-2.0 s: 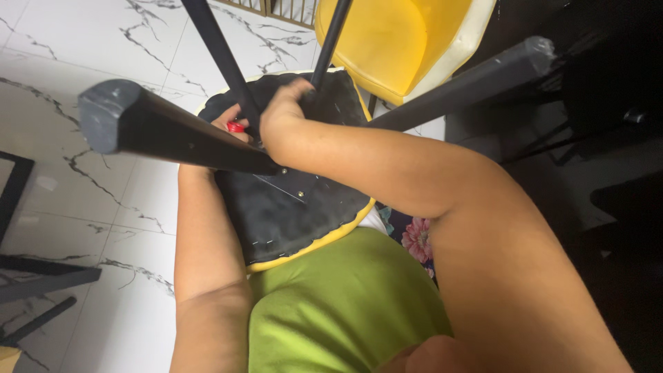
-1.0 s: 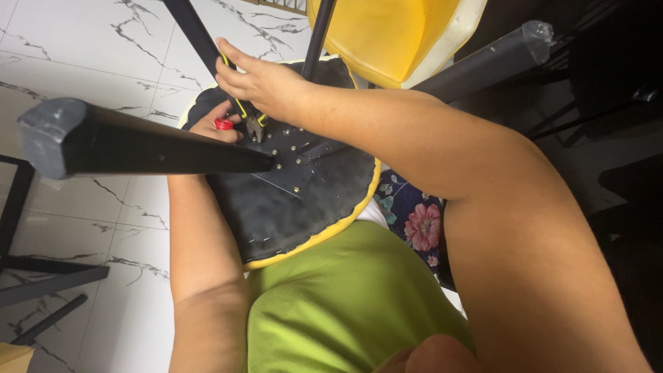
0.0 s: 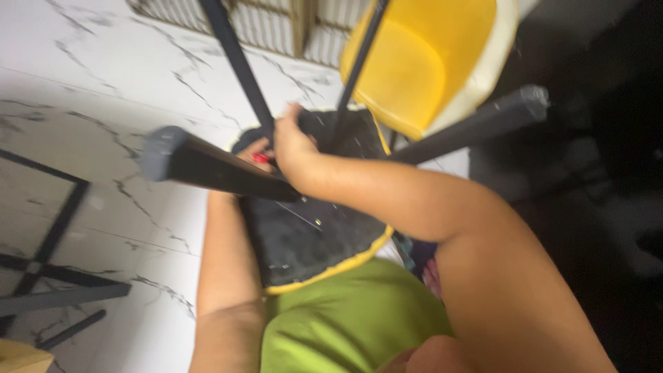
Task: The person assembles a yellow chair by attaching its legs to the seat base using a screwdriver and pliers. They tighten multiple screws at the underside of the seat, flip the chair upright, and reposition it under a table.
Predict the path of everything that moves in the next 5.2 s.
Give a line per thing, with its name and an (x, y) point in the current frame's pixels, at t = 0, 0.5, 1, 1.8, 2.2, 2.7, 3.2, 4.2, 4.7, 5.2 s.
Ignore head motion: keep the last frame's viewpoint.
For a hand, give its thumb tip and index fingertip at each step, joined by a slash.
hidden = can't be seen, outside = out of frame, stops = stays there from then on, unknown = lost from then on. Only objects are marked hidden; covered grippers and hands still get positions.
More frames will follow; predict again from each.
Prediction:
yellow and black pliers: (285, 151) (286, 152) (282, 149) (276, 149) (282, 145) (290, 141) (284, 146) (287, 134) (291, 148) (282, 148)
red-handled screwdriver: (260, 159) (253, 192) (255, 193) (253, 193) (256, 191) (260, 186) (259, 180) (255, 192) (258, 182) (258, 175)
right hand: (309, 157)/(294, 140) (315, 154)/(299, 130) (296, 148)/(291, 131) (289, 147)/(285, 131) (310, 176)/(301, 154) (316, 146)/(303, 125) (303, 147)/(294, 129) (305, 161)/(289, 140) (314, 166)/(296, 135) (301, 148)/(291, 129)

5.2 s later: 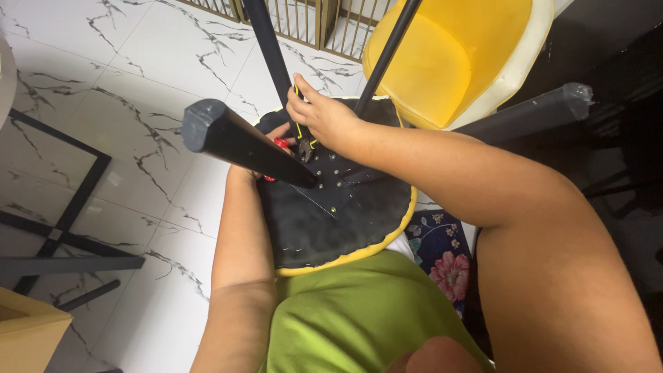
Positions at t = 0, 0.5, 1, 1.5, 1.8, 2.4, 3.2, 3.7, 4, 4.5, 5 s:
yellow and black pliers: (305, 130) (302, 130) (307, 128) (312, 125) (307, 130) (302, 132) (326, 119) (307, 131) (302, 129) (310, 136) (309, 148)
red-handled screwdriver: (277, 155) (274, 173) (272, 176) (277, 159) (277, 153) (278, 155) (279, 152) stops
right hand: (323, 130)/(315, 111) (313, 128)/(310, 111) (331, 157)/(326, 135) (337, 145)/(321, 118) (326, 130)/(316, 110) (312, 128)/(308, 109) (351, 128)/(345, 105) (341, 113)/(321, 108) (321, 122)/(309, 112) (319, 129)/(320, 120) (325, 137)/(326, 137)

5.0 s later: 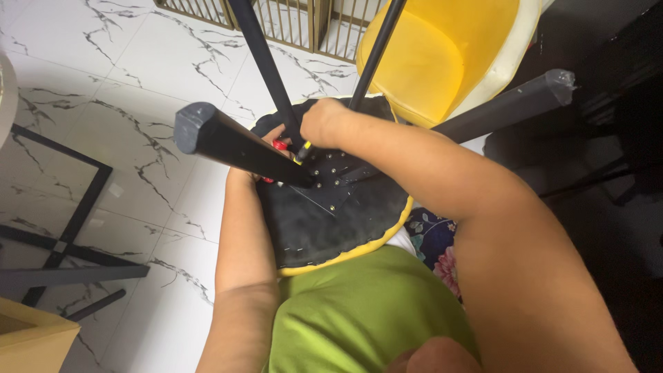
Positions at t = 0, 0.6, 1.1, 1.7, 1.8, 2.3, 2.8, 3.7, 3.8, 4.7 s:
yellow and black pliers: (306, 148) (296, 111) (291, 114) (314, 104) (322, 109) (304, 129) (299, 135) (332, 125) (335, 134) (318, 146)
red-handled screwdriver: (278, 151) (250, 124) (249, 113) (257, 123) (259, 128) (265, 134) (266, 135) (268, 156) (264, 158) (267, 174)
left hand: (288, 156)/(283, 127) (269, 119)/(269, 116) (261, 117)/(255, 110) (273, 128)/(264, 96) (274, 133)/(267, 103) (277, 140)/(279, 114) (277, 140)/(283, 115) (276, 141)/(281, 118) (277, 143)/(282, 119) (277, 138)/(281, 118)
right hand: (321, 137)/(322, 137) (313, 128)/(312, 106) (328, 145)/(313, 135) (342, 119)/(336, 106) (343, 121)/(336, 101) (325, 133)/(316, 117) (311, 134)/(300, 118) (354, 136)/(346, 113) (357, 142)/(348, 122) (338, 149)/(328, 132)

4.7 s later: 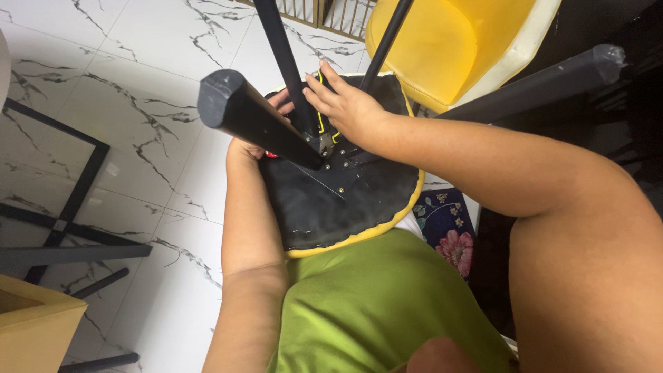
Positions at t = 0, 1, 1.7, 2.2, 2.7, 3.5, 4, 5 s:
yellow and black pliers: (327, 122) (333, 90) (350, 125) (364, 153) (363, 174) (355, 168) (355, 145) (358, 137)
red-handled screwdriver: (271, 152) (296, 129) (299, 126) (301, 123) (275, 141) (331, 185) (343, 180) (296, 179)
left hand: (283, 114)/(287, 94) (309, 144)/(301, 138) (310, 142)/(306, 135) (305, 123)/(307, 124) (295, 142)/(294, 134) (350, 189)/(347, 172) (359, 178)/(351, 166) (309, 165)/(303, 173)
right hand: (349, 126)/(339, 108) (361, 81)/(359, 67) (399, 117)/(380, 111) (396, 149)/(379, 138) (386, 173)/(364, 159) (352, 175)/(351, 162) (346, 168)/(344, 129) (362, 143)/(350, 88)

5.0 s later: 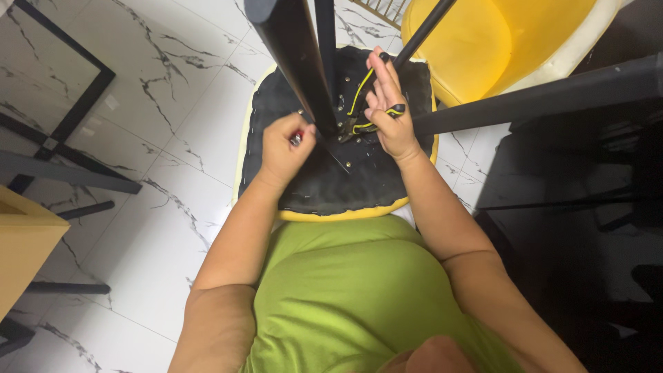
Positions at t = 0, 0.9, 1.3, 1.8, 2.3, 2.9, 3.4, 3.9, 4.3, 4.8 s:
yellow and black pliers: (367, 109) (367, 117) (374, 103) (359, 105) (357, 103) (359, 112) (362, 87) (350, 83) (351, 87) (354, 93)
red-handled screwdriver: (296, 139) (309, 135) stops
left hand: (312, 128)/(305, 135) (327, 137)/(327, 116) (328, 138)/(329, 116) (326, 137)/(329, 117) (327, 137)/(329, 122) (327, 137)/(329, 115) stops
right hand: (369, 116)/(370, 56) (375, 109)/(378, 85) (377, 100)/(378, 57) (366, 113)/(369, 47) (358, 104)/(364, 47) (362, 107)/(361, 67) (366, 84)/(362, 29) (350, 85)/(347, 22) (351, 88)/(350, 28) (356, 81)/(361, 34)

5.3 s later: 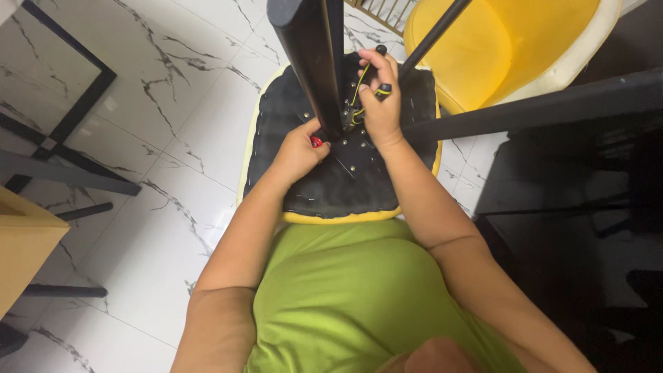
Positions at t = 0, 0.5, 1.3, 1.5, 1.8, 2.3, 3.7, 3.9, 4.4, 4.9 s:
yellow and black pliers: (364, 97) (354, 75) (379, 98) (374, 99) (374, 101) (375, 100) (371, 114) (371, 110) (381, 116) (422, 164)
red-handled screwdriver: (316, 141) (297, 155) (308, 163) (311, 164) (311, 165) (308, 164) stops
left hand: (327, 146)/(334, 119) (316, 136)/(319, 131) (329, 151)/(338, 118) (329, 151)/(334, 120) (329, 152)/(334, 122) (328, 152)/(332, 116) (327, 153)/(333, 119) (327, 154)/(333, 120) (327, 154)/(331, 119) (327, 157)/(332, 125)
right hand: (365, 91)/(363, 58) (354, 70)/(347, 29) (377, 99)/(379, 46) (375, 102)/(377, 51) (376, 102)/(381, 52) (378, 95)/(379, 52) (379, 122)/(364, 69) (374, 114)/(363, 66) (385, 115)/(374, 102) (421, 163)/(417, 155)

